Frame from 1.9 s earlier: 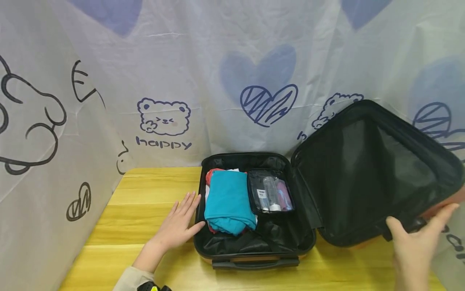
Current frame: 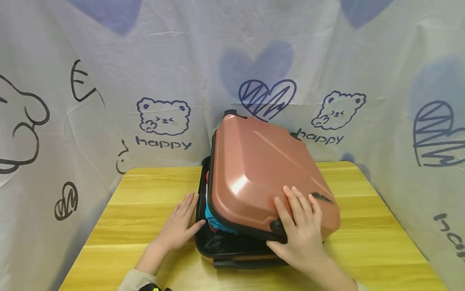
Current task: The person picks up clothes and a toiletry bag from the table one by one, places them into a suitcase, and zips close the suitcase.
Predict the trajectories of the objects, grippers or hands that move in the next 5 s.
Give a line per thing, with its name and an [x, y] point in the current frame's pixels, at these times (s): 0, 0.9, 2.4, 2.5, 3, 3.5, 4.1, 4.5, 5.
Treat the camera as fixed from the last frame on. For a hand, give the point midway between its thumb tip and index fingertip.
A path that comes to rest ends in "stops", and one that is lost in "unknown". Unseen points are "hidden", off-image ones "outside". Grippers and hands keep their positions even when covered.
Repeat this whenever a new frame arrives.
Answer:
pink hard-shell suitcase: [267, 189] [256, 192] stops
left hand: [201, 204] [195, 198] [222, 223] [221, 223] [220, 219] [221, 218] [214, 211] [220, 220] [241, 224]
right hand: [267, 217] [239, 236] [271, 220] [281, 218] [293, 218] [293, 219] [290, 216] [303, 212] [314, 208]

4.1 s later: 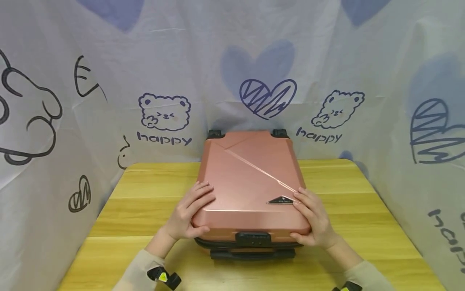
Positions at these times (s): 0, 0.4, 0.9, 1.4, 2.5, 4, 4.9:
left hand: [213, 208] [218, 217] [239, 222] [244, 225] stops
right hand: [287, 215] [300, 211] [311, 206] [306, 212] [307, 214] [312, 240] [299, 247]

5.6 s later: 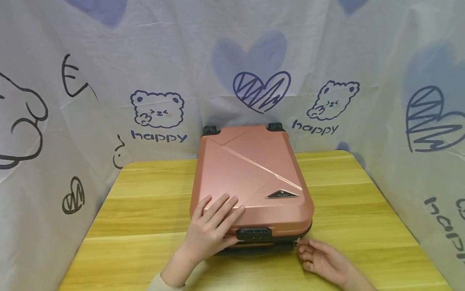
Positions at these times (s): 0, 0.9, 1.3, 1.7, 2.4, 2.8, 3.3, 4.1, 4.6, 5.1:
right hand: [299, 237] [295, 240] [294, 242] [296, 243] [289, 246] [280, 247] [275, 245] stops

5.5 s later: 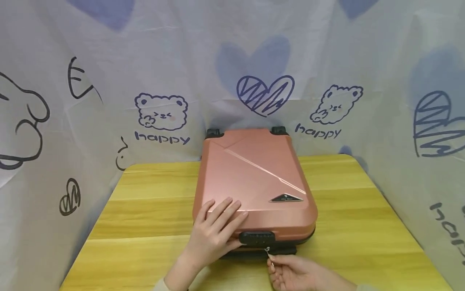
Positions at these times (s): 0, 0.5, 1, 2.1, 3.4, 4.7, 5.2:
left hand: [242, 222] [243, 222] [240, 227] [237, 259] [256, 250] [239, 251] [222, 250]
right hand: [266, 253] [257, 252] [261, 257] [293, 200] [279, 210] stops

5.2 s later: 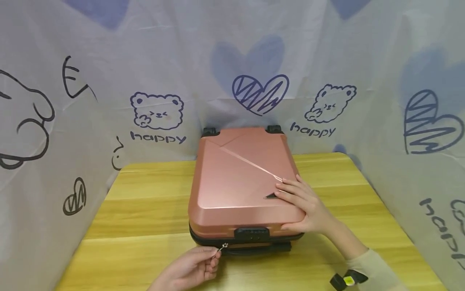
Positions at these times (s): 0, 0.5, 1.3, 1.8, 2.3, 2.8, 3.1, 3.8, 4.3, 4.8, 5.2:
left hand: [218, 248] [205, 249] [205, 250] [198, 248] [203, 249] [199, 248] [199, 247] [183, 239] [180, 232] [176, 227] [176, 233]
right hand: [274, 207] [275, 208] [275, 208] [276, 209] [250, 218] [234, 225] [235, 221] [239, 223] [238, 224] [247, 220] [241, 224]

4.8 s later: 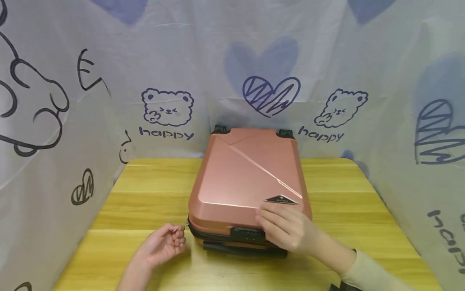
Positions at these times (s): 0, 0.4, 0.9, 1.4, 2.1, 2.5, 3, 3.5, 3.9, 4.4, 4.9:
pink hard-shell suitcase: [251, 188] [250, 189] [253, 188] [257, 189] [258, 190] [257, 190] [258, 191] [258, 191] [257, 190] [257, 190] [257, 196]
left hand: [182, 225] [182, 230] [186, 235] [185, 232] [187, 230] [190, 215] [188, 173] [202, 146] [212, 139] [215, 141] [209, 154]
right hand: [255, 221] [248, 225] [232, 225] [238, 223] [239, 224] [239, 225] [240, 226] [240, 226] [239, 226] [241, 228] [264, 234]

